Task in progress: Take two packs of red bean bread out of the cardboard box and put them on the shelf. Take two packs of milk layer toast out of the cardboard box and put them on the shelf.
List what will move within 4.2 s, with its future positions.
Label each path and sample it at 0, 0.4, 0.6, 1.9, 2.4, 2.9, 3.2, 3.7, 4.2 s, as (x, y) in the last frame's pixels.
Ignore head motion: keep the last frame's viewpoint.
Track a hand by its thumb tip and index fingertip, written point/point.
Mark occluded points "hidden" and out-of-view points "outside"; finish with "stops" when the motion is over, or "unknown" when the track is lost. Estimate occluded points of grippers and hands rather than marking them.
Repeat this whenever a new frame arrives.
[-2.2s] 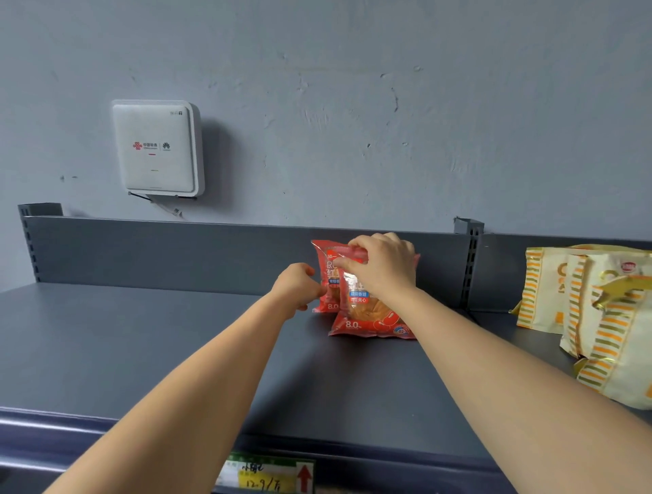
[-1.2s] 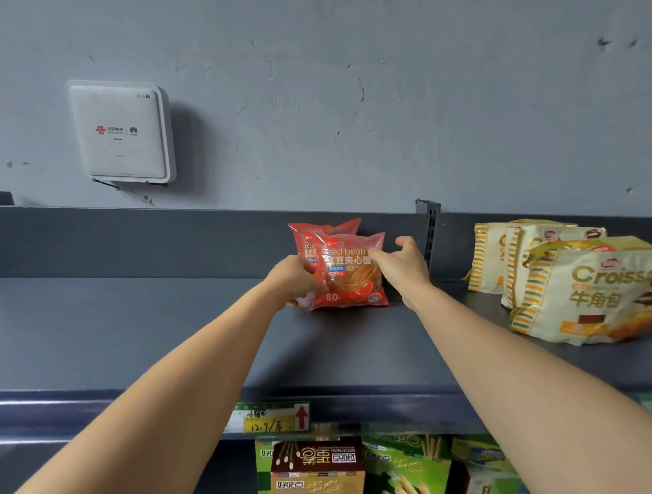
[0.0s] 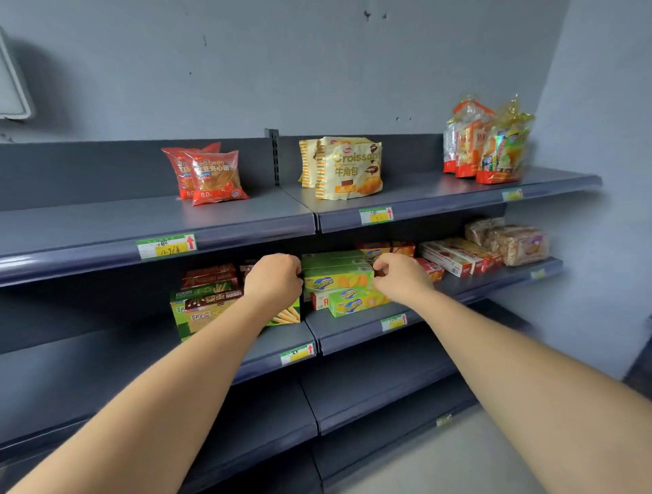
left hand: (294, 276)/(295, 272) (369, 354)/(367, 352) (427, 412)/(425, 410) outside outside outside outside outside outside
right hand: (379, 278)/(372, 266) (482, 384)/(474, 364) (573, 480)/(561, 459) outside outside outside outside outside outside

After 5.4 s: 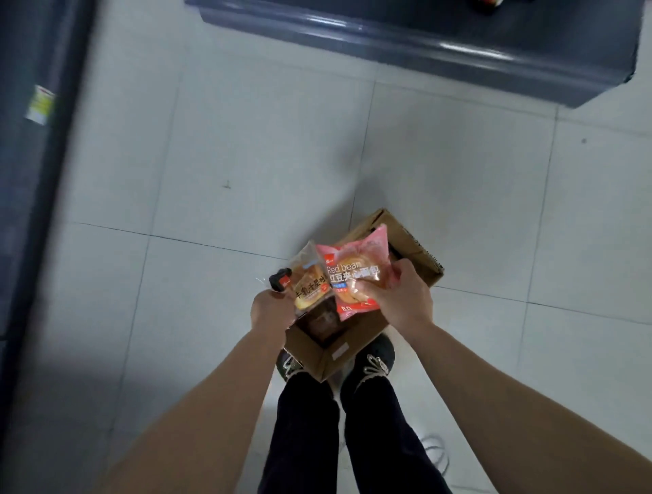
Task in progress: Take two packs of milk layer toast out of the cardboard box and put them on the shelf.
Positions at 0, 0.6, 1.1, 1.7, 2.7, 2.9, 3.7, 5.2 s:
red bean bread pack: (357, 273) (164, 246) hidden hidden hidden hidden hidden hidden
clear milk layer toast pack: (304, 280) (6, 379) hidden hidden hidden hidden hidden hidden
left hand: (290, 293)/(291, 305) (8, 412)/(12, 434) unknown
right hand: (354, 281)/(385, 271) (82, 299)/(183, 253) unknown

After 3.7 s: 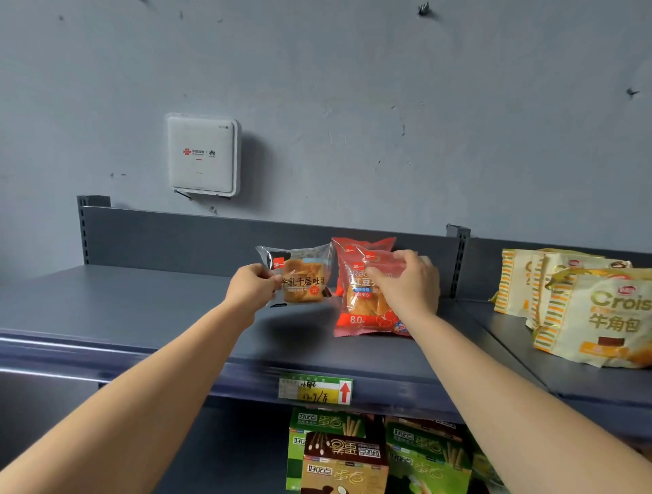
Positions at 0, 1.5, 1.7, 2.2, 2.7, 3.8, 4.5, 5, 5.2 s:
red bean bread pack: (372, 295) (387, 295) (387, 295) (387, 295) (387, 295) (387, 295) hidden hidden hidden
clear milk layer toast pack: (298, 275) (291, 266) (288, 264) (279, 274) (279, 274) hidden hidden hidden hidden
left hand: (279, 277)/(274, 283) (270, 274)/(274, 265) (268, 277)/(273, 277) (258, 306)/(264, 307) (247, 465)/(255, 459) unknown
right hand: (368, 264)/(394, 255) (311, 273)/(313, 261) (301, 275)/(311, 262) (311, 312)/(321, 293) (395, 485)/(396, 438) unknown

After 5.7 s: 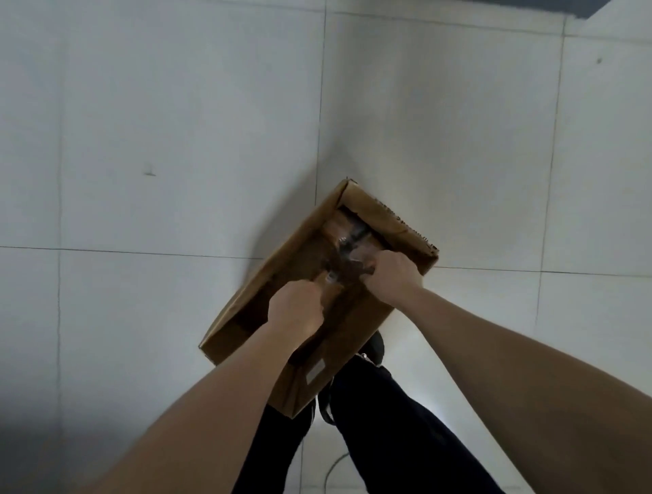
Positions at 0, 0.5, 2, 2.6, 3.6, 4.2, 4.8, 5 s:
clear milk layer toast pack: (328, 285) (325, 278) (280, 309) (277, 313) hidden hidden hidden hidden
clear milk layer toast pack: (365, 255) (367, 251) (296, 277) (325, 282) hidden hidden hidden hidden
left hand: (320, 299)/(319, 294) (323, 300)/(323, 265) (276, 324)/(275, 302) (260, 328)/(278, 310) unknown
right hand: (363, 273)/(365, 265) (345, 273)/(368, 236) (304, 300)/(304, 257) (339, 274)/(331, 279) unknown

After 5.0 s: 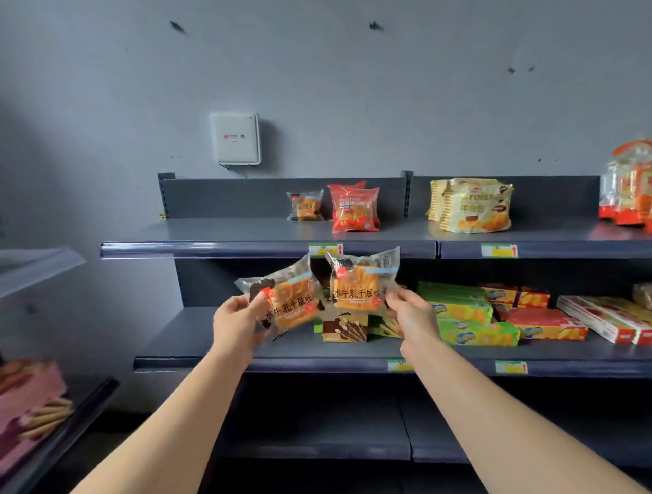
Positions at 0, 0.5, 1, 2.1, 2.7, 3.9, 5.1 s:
clear milk layer toast pack: (287, 297) (265, 229) (277, 208) (284, 208) (282, 207) (281, 213) hidden
clear milk layer toast pack: (363, 282) (318, 215) (297, 194) (304, 200) (299, 198) (301, 207) hidden
left hand: (265, 293)/(261, 304) (247, 222)/(248, 232) (266, 202)/(265, 209) (282, 215)/(276, 210) (280, 215)/(270, 210) (309, 317)/(308, 316) outside
right hand: (389, 291)/(388, 285) (340, 224)/(339, 224) (321, 207)/(316, 204) (319, 211)/(319, 211) (314, 215)/(313, 211) (389, 320)/(394, 318) outside

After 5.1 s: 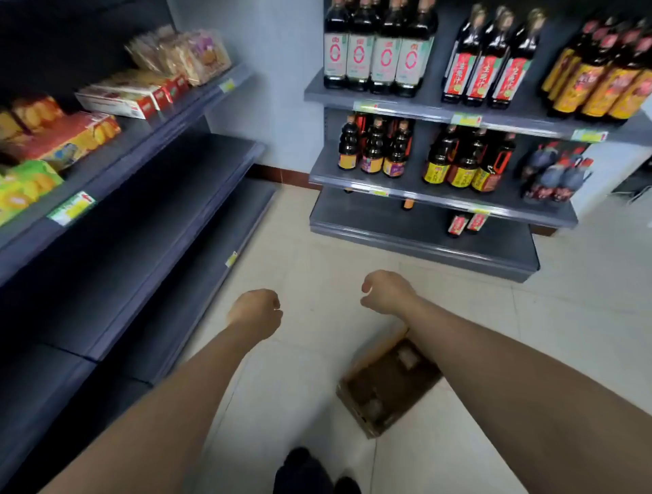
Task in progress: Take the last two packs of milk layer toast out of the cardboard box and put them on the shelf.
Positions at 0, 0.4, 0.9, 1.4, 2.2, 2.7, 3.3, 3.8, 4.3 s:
clear milk layer toast pack: (373, 407) (373, 407) (373, 407) (373, 407) (387, 387) (390, 348) (359, 287) (305, 252) (209, 290)
clear milk layer toast pack: (409, 356) (409, 356) (409, 356) (409, 356) (401, 359) (403, 330) (368, 259) (304, 221) (174, 228)
left hand: (276, 308)/(277, 305) (361, 303)/(361, 307) (396, 340)/(395, 342) (389, 387)/(380, 384) (382, 381)/(384, 381) (375, 352)/(380, 346) (353, 284)/(339, 288) (288, 250)/(286, 256) (159, 286)/(174, 293)
right hand: (368, 297)/(367, 294) (424, 312)/(427, 315) (435, 332)/(435, 336) (407, 363)/(411, 355) (401, 359)/(407, 354) (418, 330)/(409, 322) (369, 264)/(373, 259) (316, 212)/(306, 219) (188, 214)/(181, 221)

